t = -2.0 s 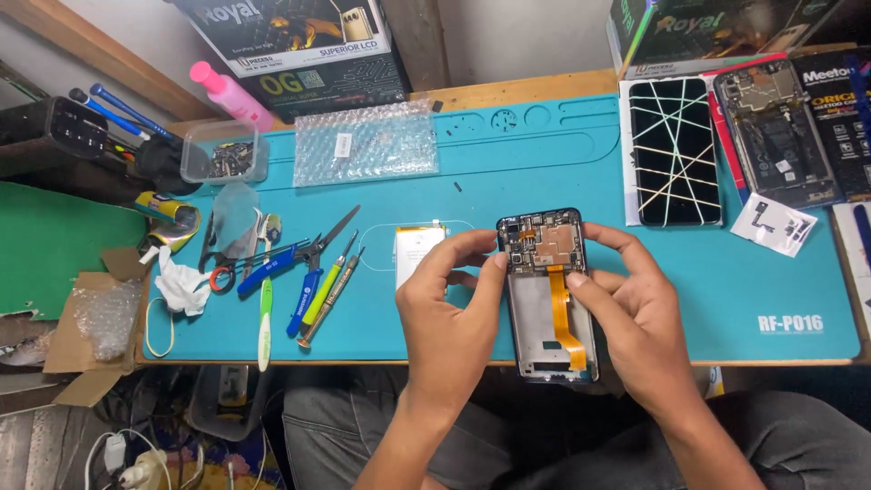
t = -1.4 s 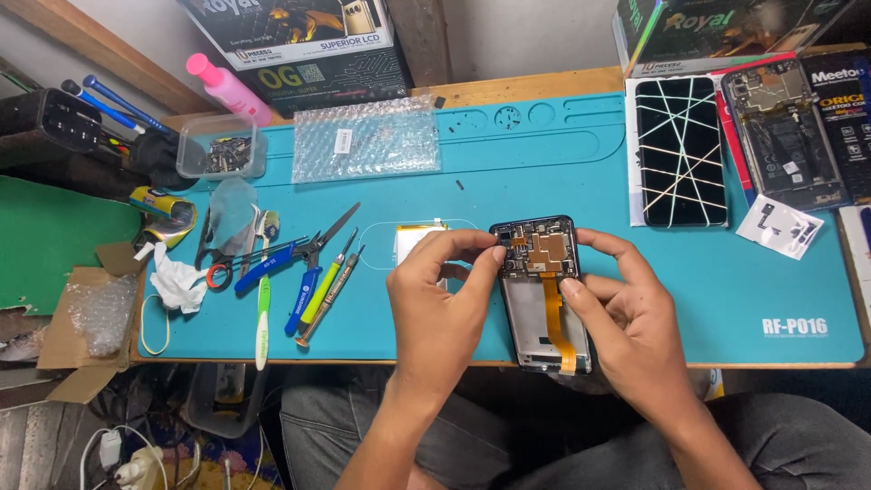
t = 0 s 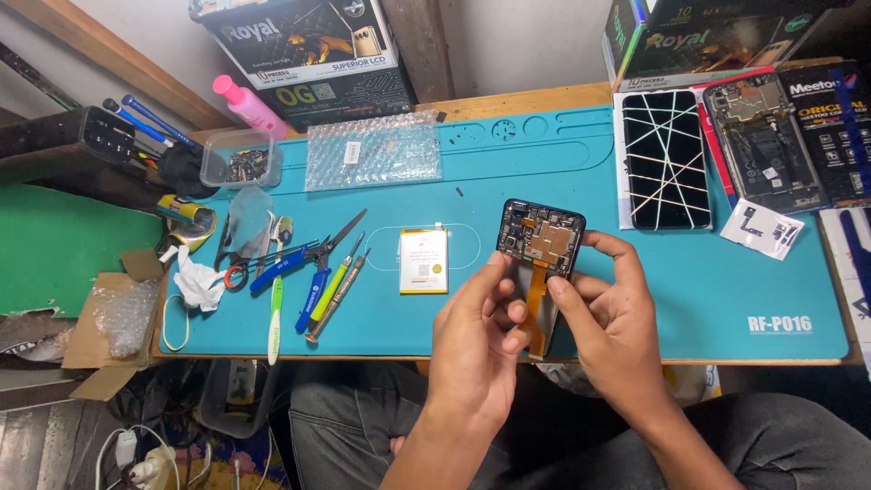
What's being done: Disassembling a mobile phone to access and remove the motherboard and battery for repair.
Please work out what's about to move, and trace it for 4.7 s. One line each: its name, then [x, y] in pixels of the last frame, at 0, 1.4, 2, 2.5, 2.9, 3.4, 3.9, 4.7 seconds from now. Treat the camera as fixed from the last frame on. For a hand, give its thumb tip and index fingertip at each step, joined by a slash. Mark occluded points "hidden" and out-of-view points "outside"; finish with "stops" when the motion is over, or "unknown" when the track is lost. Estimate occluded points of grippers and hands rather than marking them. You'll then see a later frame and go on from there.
phone chassis with blue patches: [536, 276] [547, 285] [546, 284] [594, 263] [607, 254] [590, 266] [573, 280] [561, 287]
motherboard with orange flex cable: [542, 240] [556, 244] [551, 245] [473, 247] [469, 252] [465, 258] [466, 258] [467, 247]
left hand: [498, 257]/[507, 260] [513, 275]/[522, 265] [513, 267]/[512, 274] [443, 271]/[449, 277] [438, 263]/[448, 274] [433, 268]/[441, 282] [430, 268]/[441, 286] [455, 255]/[456, 262]
right hand: [555, 281]/[573, 241] [571, 283]/[586, 241] [571, 286]/[583, 237] [628, 253]/[640, 217] [646, 245]/[660, 208] [627, 251]/[635, 214] [606, 262]/[608, 219] [573, 266]/[586, 222]

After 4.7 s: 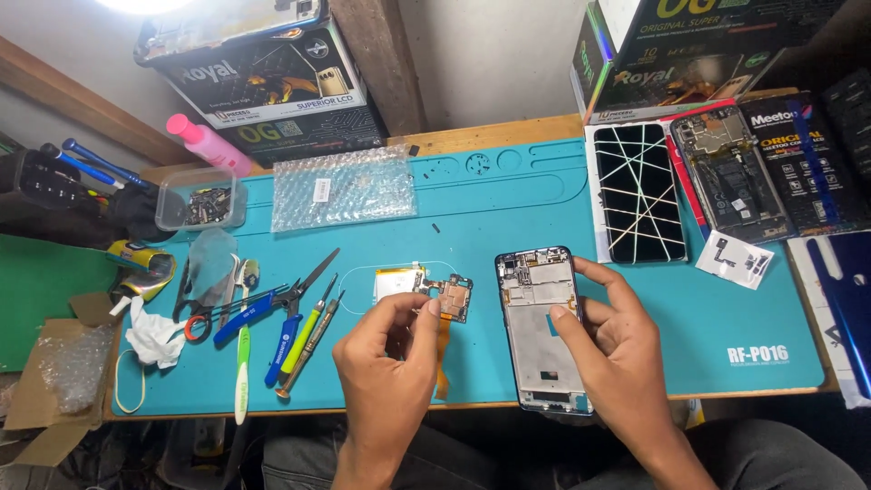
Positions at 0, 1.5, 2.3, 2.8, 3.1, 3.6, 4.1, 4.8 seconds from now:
phone chassis with blue patches: [544, 331] [551, 319] [584, 331] [588, 329] [587, 330] stops
bare grey phone midframe: [231, 27] [190, 19] [482, 332] [493, 337] stops
left hand: [433, 305]/[436, 311] [194, 46]/[217, 46] [454, 318]/[472, 321] [467, 327]/[484, 315] [469, 329]/[485, 315] [470, 331]/[489, 326] stops
right hand: [555, 309]/[566, 262] [565, 294]/[582, 248] [604, 304]/[615, 260] [608, 305]/[622, 260] [606, 304]/[621, 257] [603, 305]/[618, 259] stops

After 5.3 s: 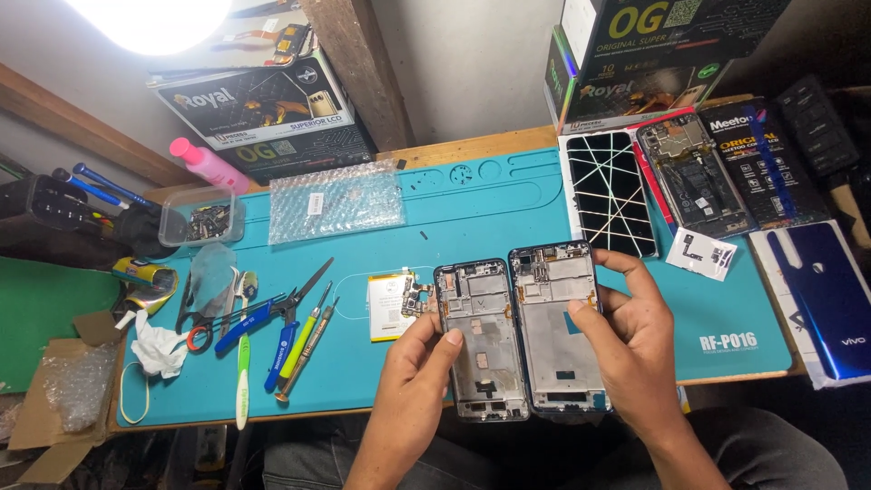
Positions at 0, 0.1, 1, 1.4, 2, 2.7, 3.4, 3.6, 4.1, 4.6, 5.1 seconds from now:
phone chassis with blue patches: [559, 327] [559, 327] [554, 331] [544, 326] [542, 328] [524, 311] [527, 296] [530, 286] [600, 260] [551, 270] [553, 266]
bare grey phone midframe: [482, 340] [482, 340] [368, 250] [194, 66] [221, 63] stops
left hand: [455, 332]/[475, 324] [455, 331]/[475, 320] [343, 267]/[361, 265] [187, 92]/[205, 117] [208, 85]/[269, 124] [434, 318]/[445, 308] [378, 389]/[385, 374] [339, 370]/[351, 361] [314, 313]/[318, 304] [210, 310]/[216, 303] [166, 346]/[173, 338]
right hand: [573, 301]/[586, 257] [572, 302]/[584, 258] [567, 302]/[578, 257] [554, 299]/[564, 257] [548, 301]/[554, 258] [656, 263]/[518, 270] [520, 300]/[523, 278] [521, 291]/[524, 266] [587, 260]/[603, 236] [531, 276]/[554, 234] [550, 270]/[562, 233]

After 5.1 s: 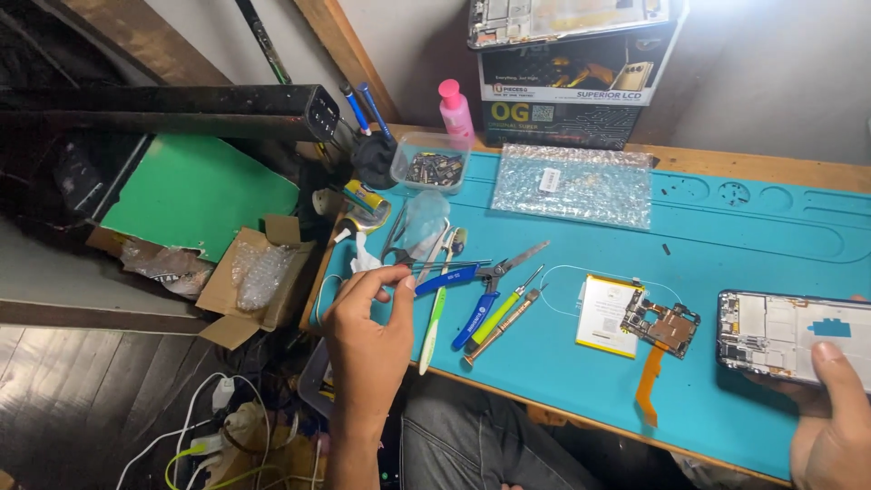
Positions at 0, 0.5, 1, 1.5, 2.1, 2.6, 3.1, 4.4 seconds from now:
phone chassis with blue patches: [823, 340] [805, 334] [816, 336] [847, 348] [866, 360] [867, 357] outside outside
metal tweezers: [446, 264] [446, 264] [450, 262] [455, 259] [511, 264] [563, 273] [606, 290] [675, 291]
left hand: [406, 283]/[411, 277] [393, 273]/[397, 267] [437, 273]/[438, 266] [448, 259]/[453, 253] [544, 264]/[549, 256] [616, 279]/[595, 265] [665, 290]/[666, 275] [726, 285]/[745, 282]
right hand: [824, 345]/[849, 305] [821, 339]/[819, 317] [822, 340]/[831, 314] [812, 348]/[840, 321] [837, 361]/outside [842, 360]/outside outside outside

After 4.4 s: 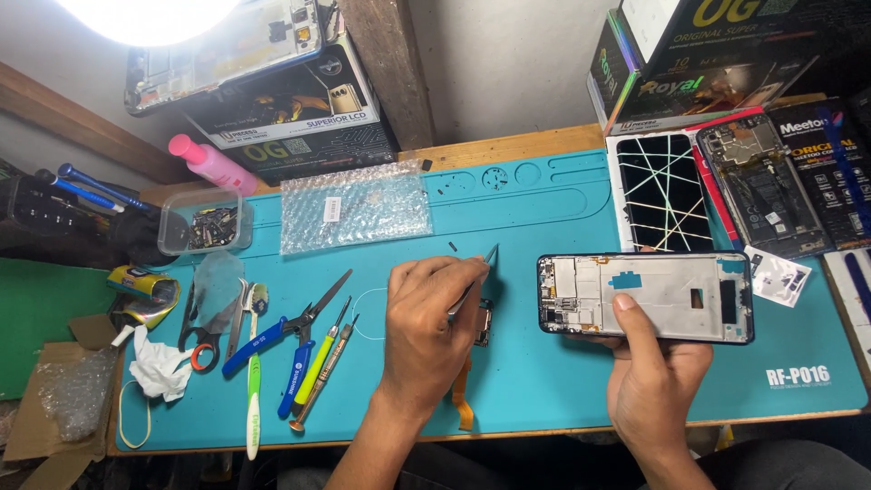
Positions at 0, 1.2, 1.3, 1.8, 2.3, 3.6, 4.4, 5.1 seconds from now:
metal tweezers: [471, 283] [523, 300] [524, 299] [523, 299] [521, 304] [499, 323] [472, 287] [432, 254]
left hand: [481, 277]/[489, 273] [506, 320]/[520, 324] [506, 319]/[519, 322] [509, 315]/[519, 318] [510, 312]/[521, 318] [510, 308]/[518, 313] [497, 287]/[497, 286] [440, 246]/[459, 246]

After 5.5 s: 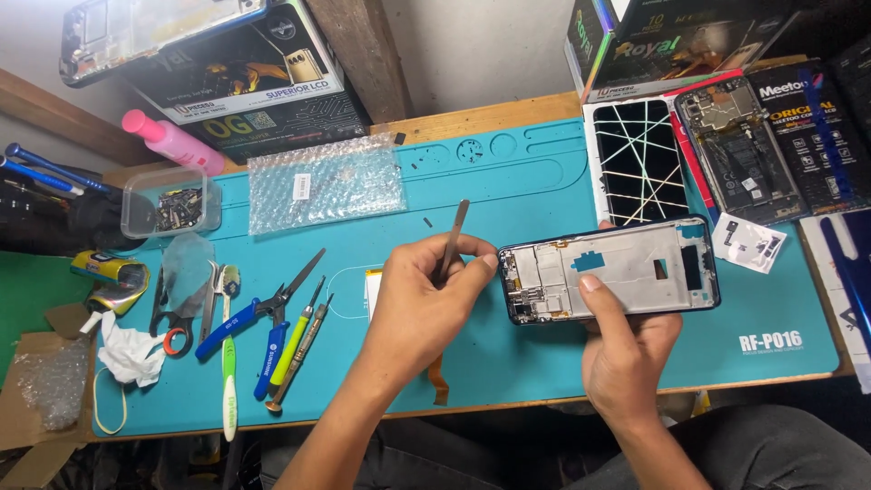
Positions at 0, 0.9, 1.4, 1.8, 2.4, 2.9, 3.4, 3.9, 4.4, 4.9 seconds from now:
metal tweezers: [450, 245] [395, 265] [415, 287] [430, 299] [447, 305] [453, 305] stops
left hand: [489, 255]/[497, 272] [434, 277]/[433, 261] [455, 280]/[460, 276] [477, 278]/[468, 279] [486, 278]/[483, 274] [486, 282]/[486, 275] stops
right hand: [589, 282]/[624, 237] [586, 279]/[609, 242] [586, 281]/[609, 245] [588, 282]/[608, 248] [586, 280]/[605, 249] [586, 280]/[604, 248] [587, 281]/[604, 250] [588, 281]/[606, 251] [587, 281]/[609, 248] [587, 281]/[612, 245]

